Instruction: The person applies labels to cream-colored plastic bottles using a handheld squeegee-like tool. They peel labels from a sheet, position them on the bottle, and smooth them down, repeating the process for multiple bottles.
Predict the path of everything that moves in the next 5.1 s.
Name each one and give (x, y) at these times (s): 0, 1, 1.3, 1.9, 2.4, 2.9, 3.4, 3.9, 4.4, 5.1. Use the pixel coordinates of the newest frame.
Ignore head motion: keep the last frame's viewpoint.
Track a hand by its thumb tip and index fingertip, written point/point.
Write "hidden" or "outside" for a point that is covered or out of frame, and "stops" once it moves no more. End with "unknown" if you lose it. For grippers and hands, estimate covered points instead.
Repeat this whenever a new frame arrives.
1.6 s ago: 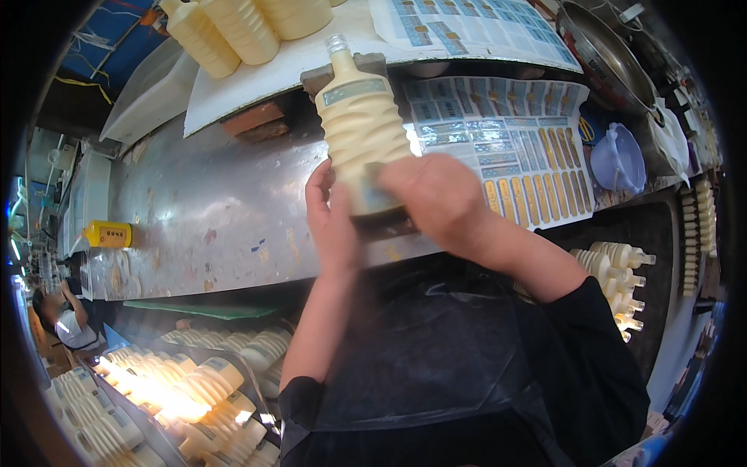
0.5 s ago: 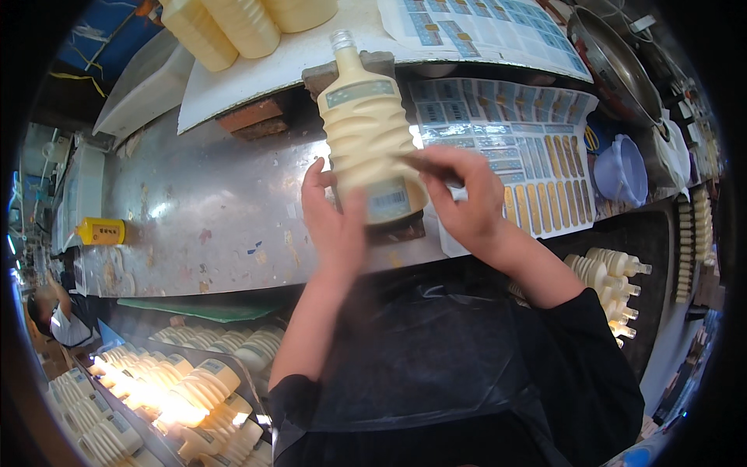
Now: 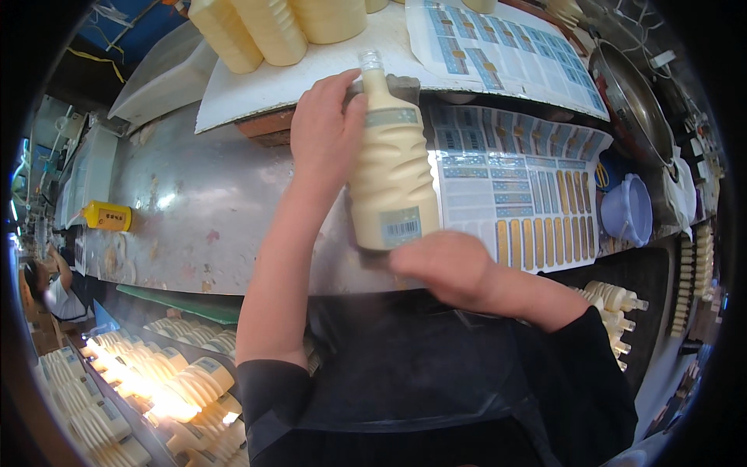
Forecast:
cream ribbed bottle: (389, 167) (349, 184) (366, 178) (376, 165) (383, 164) stops
brown flat squeegee: (383, 260) (407, 257) (456, 206) (441, 260) (440, 262) (437, 266) (441, 259) (439, 256) (458, 175) (458, 198)
left hand: (360, 98)/(355, 74) (277, 92)/(269, 91) (308, 73)/(299, 63) (373, 211)/(331, 177) (375, 212)/(335, 172) (379, 213)/(339, 173) (382, 203)/(338, 168) (394, 223)/(342, 171) (387, 249)/(347, 187) (330, 223)/(343, 197)
right hand: (419, 255)/(405, 245) (423, 256)/(413, 240) (457, 182)/(447, 174) (416, 205)/(419, 169) (415, 208)/(425, 170) (403, 225)/(420, 181) (405, 202)/(423, 196) (406, 197)/(424, 195) (458, 187)/(459, 170) (467, 199)/(475, 175)

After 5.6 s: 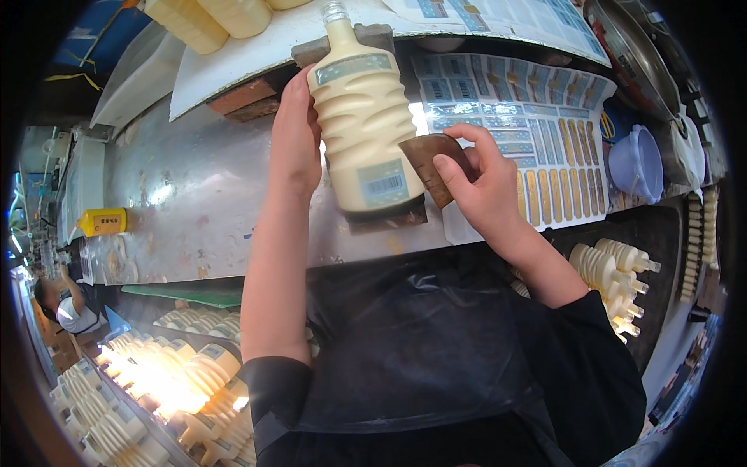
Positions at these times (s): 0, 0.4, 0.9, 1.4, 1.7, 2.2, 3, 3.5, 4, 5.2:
cream ribbed bottle: (363, 125) (351, 130) (344, 148) (104, 228) (55, 275) (37, 291) (40, 337) hidden outside (161, 466)
brown flat squeegee: (434, 162) (383, 236) (447, 153) (439, 130) (425, 135) (421, 132) (403, 129) (356, 109) (329, 111) (345, 129)
left hand: (300, 76)/(325, 69) (299, 58)/(312, 56) (261, 91)/(276, 93) (20, 203)/(45, 182) unknown
right hand: (436, 163)/(445, 137) (416, 239)/(403, 236) (443, 149)/(440, 130) (440, 119)/(434, 99) (424, 125)/(414, 105) (418, 122)/(406, 105) (399, 119)/(386, 103) (342, 108)/(329, 95) (319, 105)/(308, 96) (342, 125)/(337, 112)

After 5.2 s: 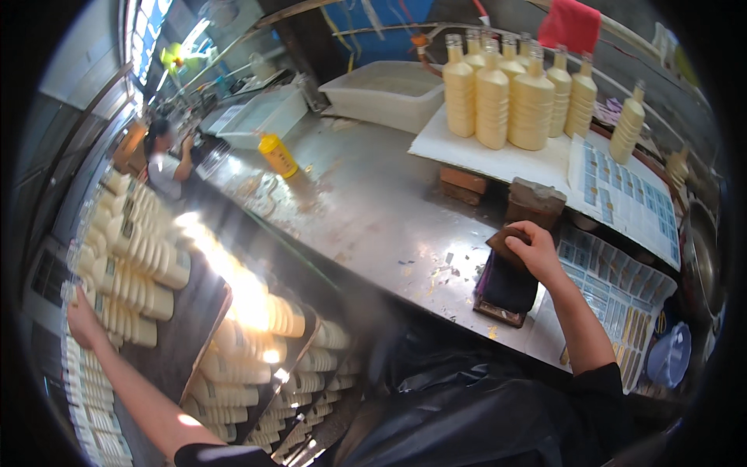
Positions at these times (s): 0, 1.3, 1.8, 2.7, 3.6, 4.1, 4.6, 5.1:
cream ribbed bottle: (493, 103) (489, 104) (521, 229) (516, 244) (527, 238) stops
brown flat squeegee: (507, 244) (547, 308) (535, 304) (565, 374) (545, 392) (551, 358) (550, 347) (548, 351)
gold strip label: hidden hidden hidden (570, 340) (562, 339) (559, 299) (555, 291) (541, 300)
left hand: (78, 282)/(77, 304) (497, 64)/(487, 58) (554, 161)/(531, 157) (517, 249)/(498, 224) (546, 351)/(556, 334) (550, 307)/(558, 296) (545, 296)/(556, 287) (541, 300)/(544, 286)
right hand: (508, 240)/(507, 230) (554, 299)/(546, 293) (533, 257)/(549, 230) (577, 342)/(578, 337) (559, 355)/(557, 347) (564, 322)/(560, 300) (561, 313)/(559, 291) (543, 312)/(541, 307)

